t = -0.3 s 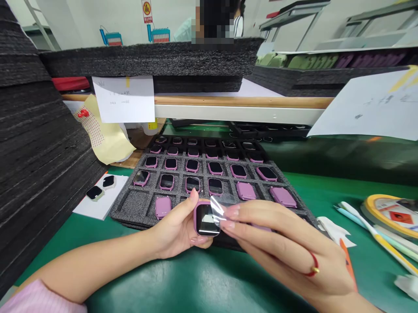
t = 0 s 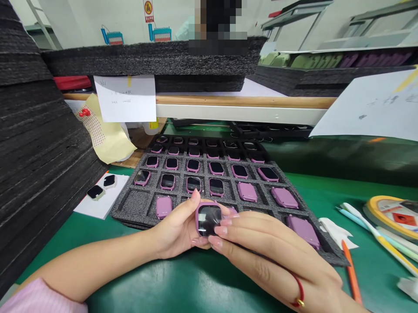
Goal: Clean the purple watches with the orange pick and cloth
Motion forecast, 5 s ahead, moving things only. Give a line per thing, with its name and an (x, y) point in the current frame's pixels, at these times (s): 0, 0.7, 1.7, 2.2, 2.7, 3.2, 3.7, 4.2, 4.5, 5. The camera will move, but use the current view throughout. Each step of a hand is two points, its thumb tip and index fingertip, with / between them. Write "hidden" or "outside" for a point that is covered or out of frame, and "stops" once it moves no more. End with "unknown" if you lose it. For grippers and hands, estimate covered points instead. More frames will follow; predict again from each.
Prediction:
purple smartwatch body: (209, 219) (209, 228) (157, 198) (131, 200) stops
set of four purple watches: (180, 183) (180, 183) (180, 183) (180, 183) (177, 181) (203, 191) (230, 198) (228, 211) (235, 225) (251, 228)
left hand: (204, 188)/(227, 218) (206, 190)/(215, 218) (164, 187)/(161, 191) (139, 177)/(141, 176) (152, 173)/(150, 171) (174, 188)/(170, 181) (231, 189)/(210, 188) (231, 179)/(229, 199) (235, 184)/(247, 214) (239, 198)/(245, 203)
right hand: (235, 247)/(214, 241) (206, 242)/(212, 209) (232, 212)/(224, 183) (217, 193)/(206, 177) (184, 187)/(184, 177) (239, 205)/(225, 192) (245, 209)/(234, 191) (245, 217)/(229, 183) (225, 223)/(217, 188) (218, 233)/(236, 176)

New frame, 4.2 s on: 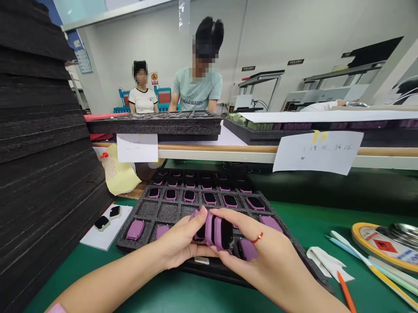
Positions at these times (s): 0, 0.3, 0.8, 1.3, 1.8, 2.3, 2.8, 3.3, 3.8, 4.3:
set of four purple watches: (212, 230) (216, 240) (225, 241) (219, 235) (220, 236) (220, 235) (219, 237) (212, 241) (215, 247) (216, 249)
left hand: (212, 206)/(216, 224) (213, 208)/(229, 235) (215, 218)/(228, 226) (231, 271)/(226, 235) (231, 271)/(227, 235) (230, 267)/(224, 234) (233, 268)/(229, 233) (235, 264)/(227, 232) (236, 264)/(237, 244) (228, 256)/(240, 244)
right hand: (228, 238)/(212, 209) (215, 245)/(204, 213) (208, 252)/(215, 203) (205, 253)/(213, 202) (206, 250)/(212, 203) (205, 251)/(214, 201) (205, 252)/(216, 201) (237, 232)/(222, 196) (204, 259)/(203, 207) (201, 253)/(203, 208)

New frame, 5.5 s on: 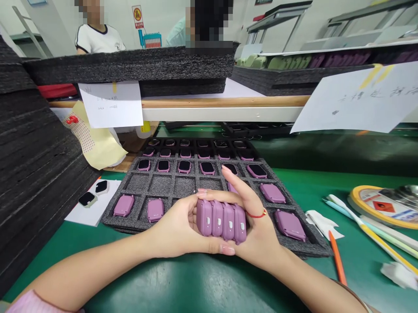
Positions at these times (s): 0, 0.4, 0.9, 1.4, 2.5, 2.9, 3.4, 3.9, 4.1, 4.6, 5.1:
set of four purple watches: (221, 220) (222, 221) (216, 222) (213, 219) (215, 221) (213, 224) (208, 223) stops
orange plastic pick: (337, 258) (337, 258) (337, 258) (337, 258) (372, 244) (286, 210) (258, 223) (262, 229) (264, 232) (254, 214) (265, 220)
left hand: (242, 258)/(235, 217) (223, 220)/(223, 209) (229, 226)/(224, 204) (238, 242)/(216, 202) (236, 244)/(222, 210) (239, 254)/(224, 213) (237, 250)/(223, 212) (237, 248)/(224, 214) (238, 247)/(224, 213) (233, 249)/(224, 217) (236, 249)/(225, 213)
right hand: (204, 223)/(225, 167) (198, 233)/(226, 172) (198, 229)/(218, 174) (198, 229)/(211, 178) (338, 227)/(350, 241) (257, 207)/(243, 220) (216, 218)/(214, 230) (214, 220)/(215, 232) (216, 221)/(217, 234) (213, 215)/(215, 230) (225, 217)/(226, 229)

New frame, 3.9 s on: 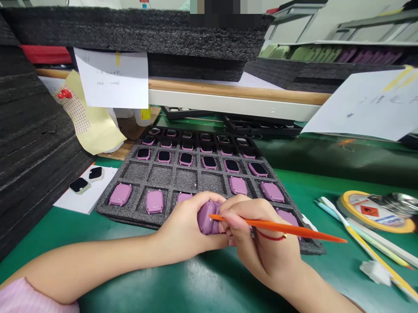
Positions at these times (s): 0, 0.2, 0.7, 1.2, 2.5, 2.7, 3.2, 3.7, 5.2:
set of four purple watches: (211, 218) (211, 218) (211, 218) (213, 216) (214, 211) (213, 210) (214, 211) (217, 216) (207, 220)
orange plastic pick: (279, 228) (280, 232) (270, 212) (284, 219) (334, 221) (314, 230) stops
small white cloth wad: (377, 272) (377, 272) (377, 272) (377, 272) (380, 261) (381, 260) outside (401, 188) (210, 221)
left hand: (242, 245)/(228, 210) (243, 243)/(228, 208) (237, 245)/(229, 212) (242, 245)/(230, 208) (235, 228)/(220, 198) (239, 227)/(219, 196) (241, 227)/(218, 196) (237, 241)/(226, 205) (236, 242)/(230, 210)
right hand: (224, 215)/(226, 229) (227, 217)/(228, 230) (223, 211)/(226, 226) (237, 213)/(239, 226) (317, 205)/(332, 224) (348, 225)/(355, 233) (407, 202)/outside (383, 182)/(389, 188) (225, 210)/(217, 220)

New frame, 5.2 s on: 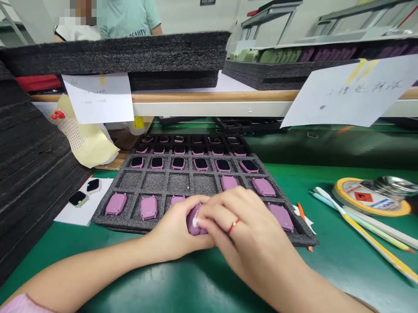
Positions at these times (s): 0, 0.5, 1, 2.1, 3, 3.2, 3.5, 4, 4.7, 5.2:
set of four purple watches: (198, 221) (198, 220) (203, 221) (207, 218) (206, 216) (205, 213) (203, 213) (208, 222) (213, 227) (216, 230)
small white cloth wad: (196, 222) (197, 221) (201, 210) hidden (351, 221) stops
white cleaning cloth: (304, 218) (304, 218) (304, 218) (308, 173) (238, 187) (282, 250) (293, 311) stops
left hand: (224, 240)/(219, 210) (224, 242)/(218, 209) (226, 240)/(217, 208) (227, 242)/(216, 205) (227, 238)/(216, 202) (225, 234)/(211, 200) (226, 234)/(208, 193) (222, 220)/(214, 202) (234, 241)/(219, 205) (236, 266)/(221, 209)
right hand: (209, 210)/(203, 220) (207, 212)/(205, 225) (210, 204)/(206, 214) (296, 179)/(305, 185) (238, 181)/(242, 190) (265, 226)/(274, 235) (218, 237)/(205, 187) (196, 227)/(205, 172) (195, 239)/(212, 177) (197, 243)/(208, 184)

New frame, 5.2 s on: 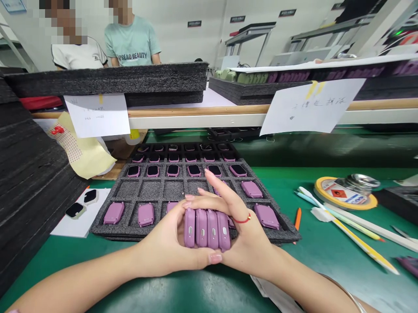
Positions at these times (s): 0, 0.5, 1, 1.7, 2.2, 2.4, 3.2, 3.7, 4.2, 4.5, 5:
set of four purple watches: (207, 230) (204, 236) (200, 235) (201, 239) (198, 236) (197, 234) (191, 222) (190, 222) (189, 216) (190, 214) (196, 223)
left hand: (224, 261)/(212, 212) (217, 226)/(214, 221) (229, 258)/(213, 210) (220, 255)/(208, 218) (219, 260)/(212, 210) (216, 258)/(207, 201) (212, 241)/(205, 196) (213, 252)/(204, 210) (211, 226)/(204, 206) (214, 225)/(202, 199) (212, 238)/(209, 213)
right hand: (191, 244)/(197, 189) (190, 241)/(199, 185) (188, 249)/(195, 192) (216, 194)/(187, 190) (184, 257)/(190, 183) (191, 246)/(197, 192) (202, 233)/(204, 208) (210, 221)/(205, 227) (209, 229)/(202, 230) (271, 208)/(260, 196) (308, 201)/(310, 211)

